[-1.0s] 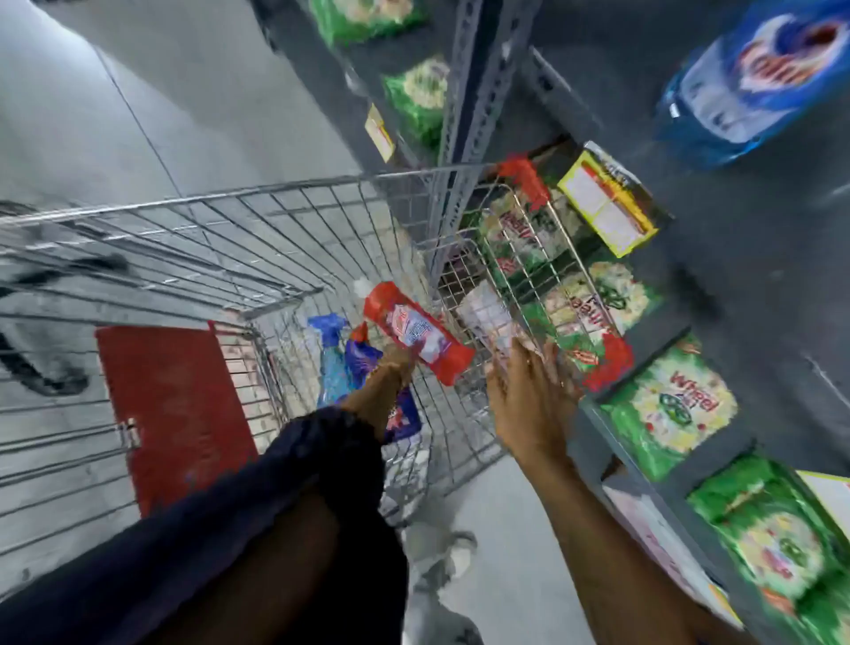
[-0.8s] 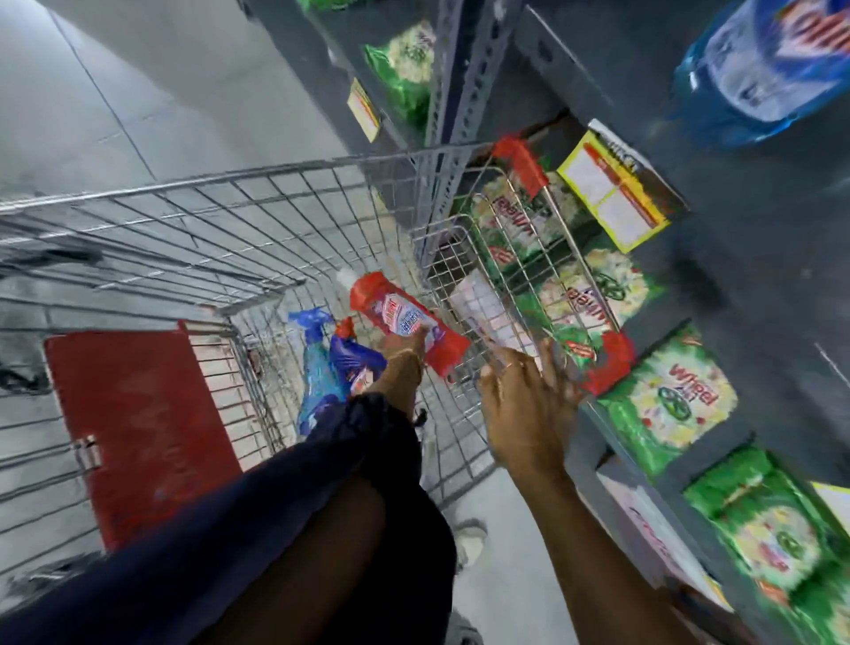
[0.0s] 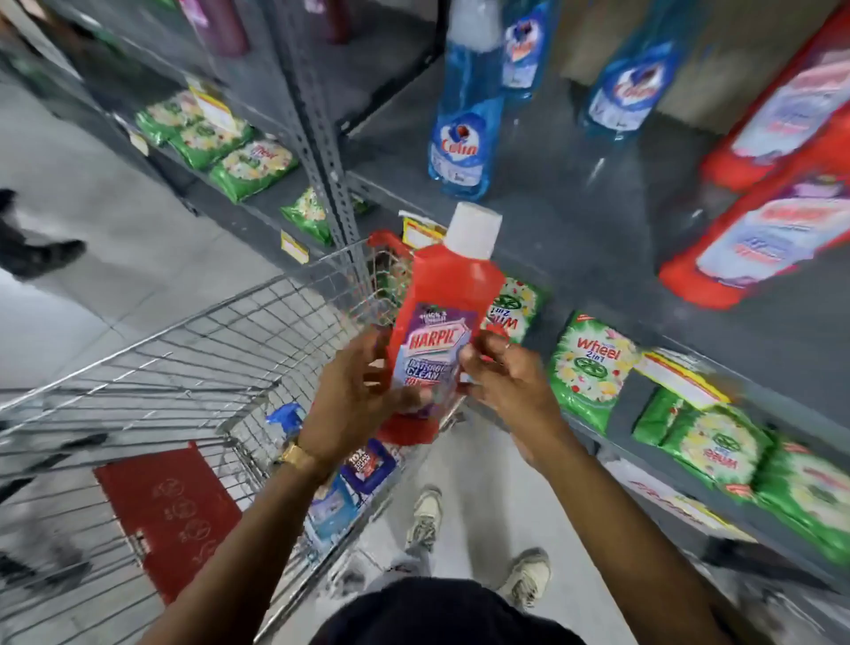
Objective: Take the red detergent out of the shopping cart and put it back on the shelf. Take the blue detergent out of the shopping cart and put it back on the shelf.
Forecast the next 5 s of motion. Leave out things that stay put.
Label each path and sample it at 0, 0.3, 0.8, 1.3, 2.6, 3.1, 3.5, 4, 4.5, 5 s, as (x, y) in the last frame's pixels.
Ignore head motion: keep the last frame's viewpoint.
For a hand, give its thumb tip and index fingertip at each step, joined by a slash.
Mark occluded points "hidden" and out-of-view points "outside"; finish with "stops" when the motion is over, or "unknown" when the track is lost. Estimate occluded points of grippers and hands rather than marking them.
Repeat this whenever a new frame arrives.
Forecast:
red Harpic bottle with white cap: (436, 335) (616, 373) outside outside outside stops
dark blue Harpic bottle with red cap: (368, 464) (368, 464) (368, 464) (368, 464) (368, 464) (368, 464) (382, 452) (381, 363) (562, 400) outside
left hand: (430, 400)/(415, 351) (587, 386)/(611, 375) outside outside (530, 332)/(535, 319) (336, 459)/(334, 472) (372, 438)/(354, 441) (356, 391)/(352, 352) (631, 446)/(643, 421) outside
right hand: (457, 352)/(448, 343) (654, 382)/(629, 366) outside outside (608, 367)/(595, 349) (378, 398)/(385, 401) (376, 395)/(382, 395) (382, 353)/(372, 364) (719, 469)/(682, 445) outside

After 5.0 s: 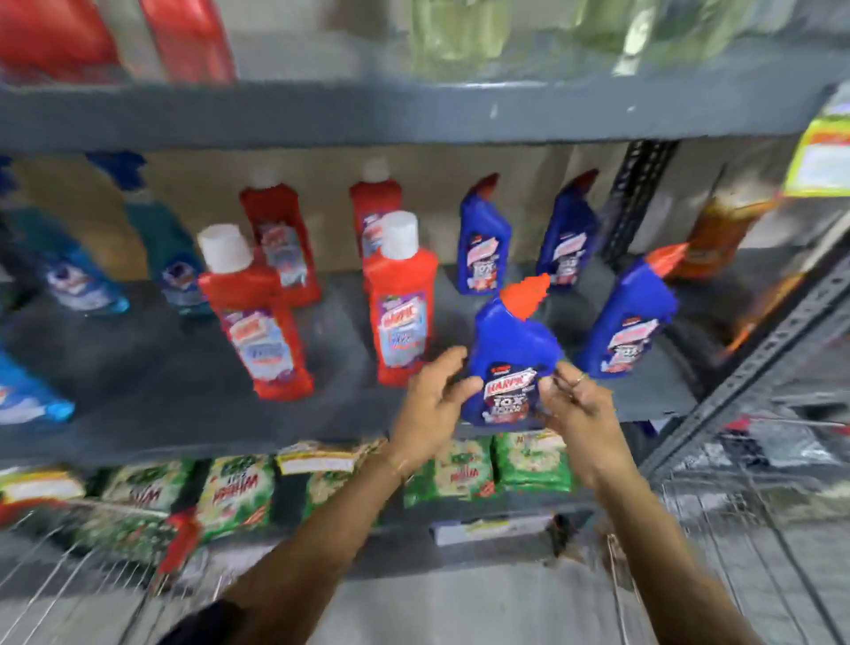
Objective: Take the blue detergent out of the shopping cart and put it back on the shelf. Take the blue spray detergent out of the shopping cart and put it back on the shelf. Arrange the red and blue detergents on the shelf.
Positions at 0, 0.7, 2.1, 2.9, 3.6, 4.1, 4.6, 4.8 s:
dark blue Harpic bottle with red cap: (511, 362) (521, 313) hidden hidden hidden (145, 357) stops
blue Colin spray bottle: hidden hidden outside outside (109, 336) (117, 329) stops
left hand: (480, 378)/(473, 360) (493, 355)/(480, 329) outside outside (80, 372)/(84, 348) (100, 366)/(95, 338) (215, 450)/(223, 421) (239, 449)/(248, 429)
right hand: (534, 383)/(524, 361) (536, 352)/(543, 330) outside outside (141, 371)/(143, 351) (150, 367)/(154, 345) (251, 400)/(311, 353) (265, 393)/(296, 359)

